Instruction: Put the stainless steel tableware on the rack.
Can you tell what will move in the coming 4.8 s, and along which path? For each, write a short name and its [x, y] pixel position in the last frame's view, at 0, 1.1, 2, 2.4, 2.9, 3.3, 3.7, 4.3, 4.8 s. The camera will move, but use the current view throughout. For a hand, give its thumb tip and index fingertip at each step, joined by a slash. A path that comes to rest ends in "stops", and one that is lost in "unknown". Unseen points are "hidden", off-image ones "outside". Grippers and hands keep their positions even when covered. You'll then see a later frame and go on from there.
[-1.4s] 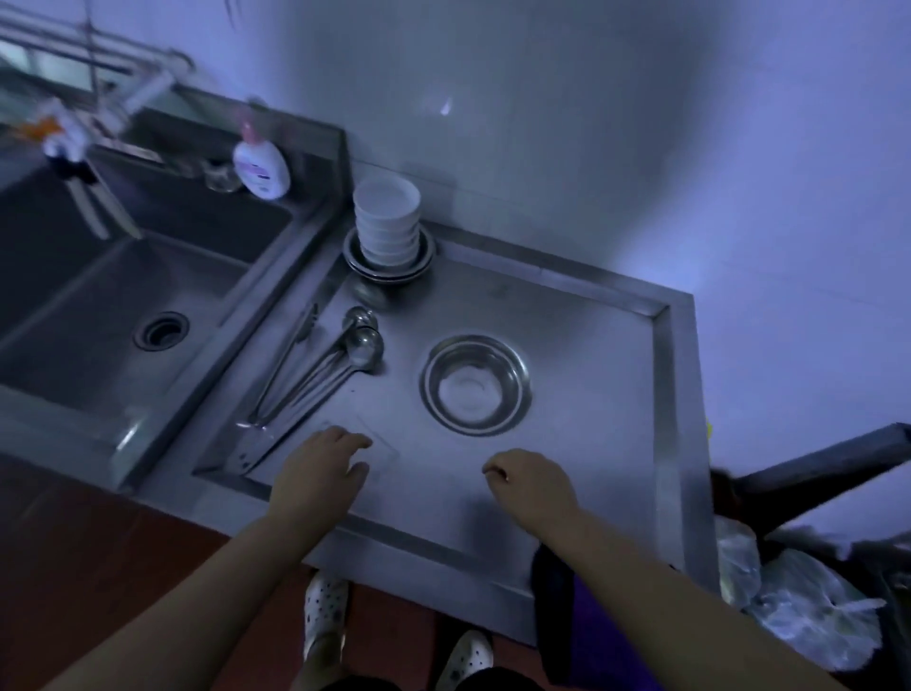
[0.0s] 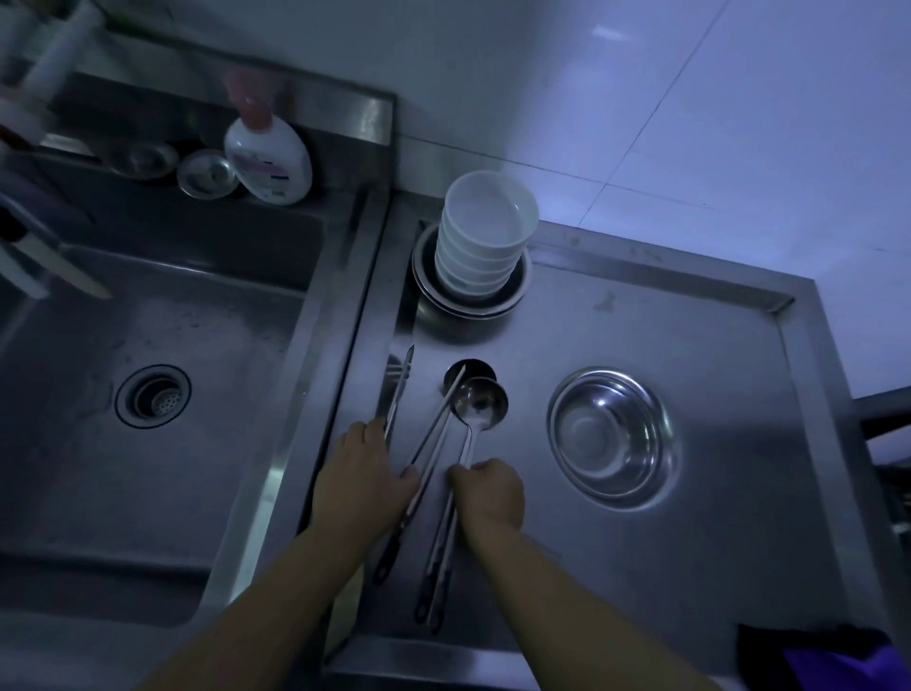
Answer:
stainless steel tongs: [403, 449] [380, 443] hidden hidden hidden hidden hidden hidden hidden
bunch of steel ladles: [457, 484] [488, 450] outside hidden hidden hidden hidden hidden hidden
left hand: [412, 458]/[377, 414] [384, 468]/[351, 425] outside unknown
right hand: [459, 475]/[471, 488] [493, 455]/[488, 459] outside unknown

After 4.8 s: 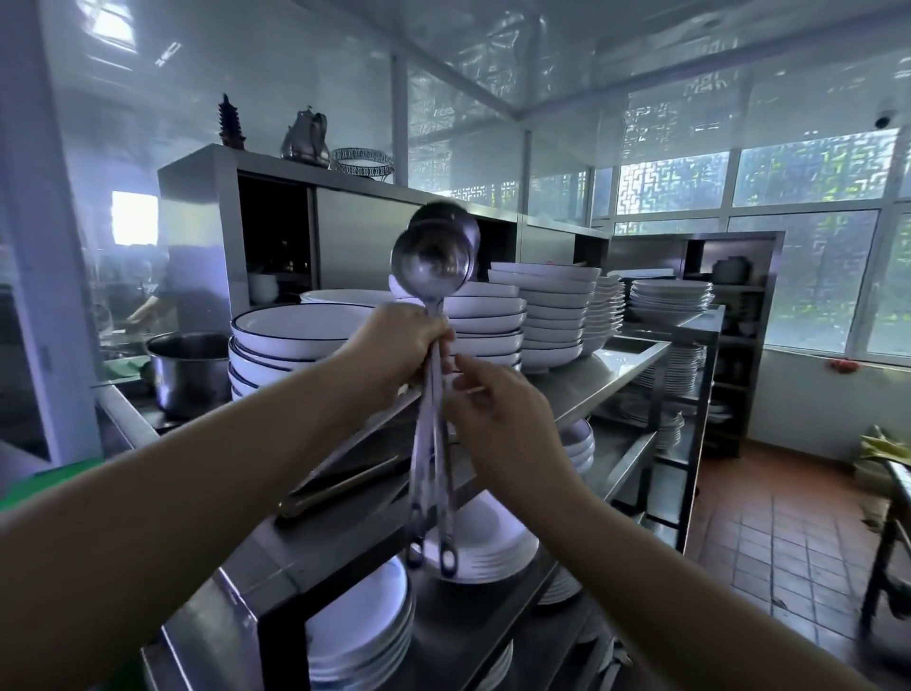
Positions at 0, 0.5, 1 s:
bunch of steel ladles: [434, 378] [436, 411] [429, 443]
left hand: [446, 329]/[452, 342] [453, 400]/[429, 422] [445, 436]/[420, 441]
right hand: [451, 389]/[436, 360] [532, 381]/[515, 366] [519, 409]/[498, 403]

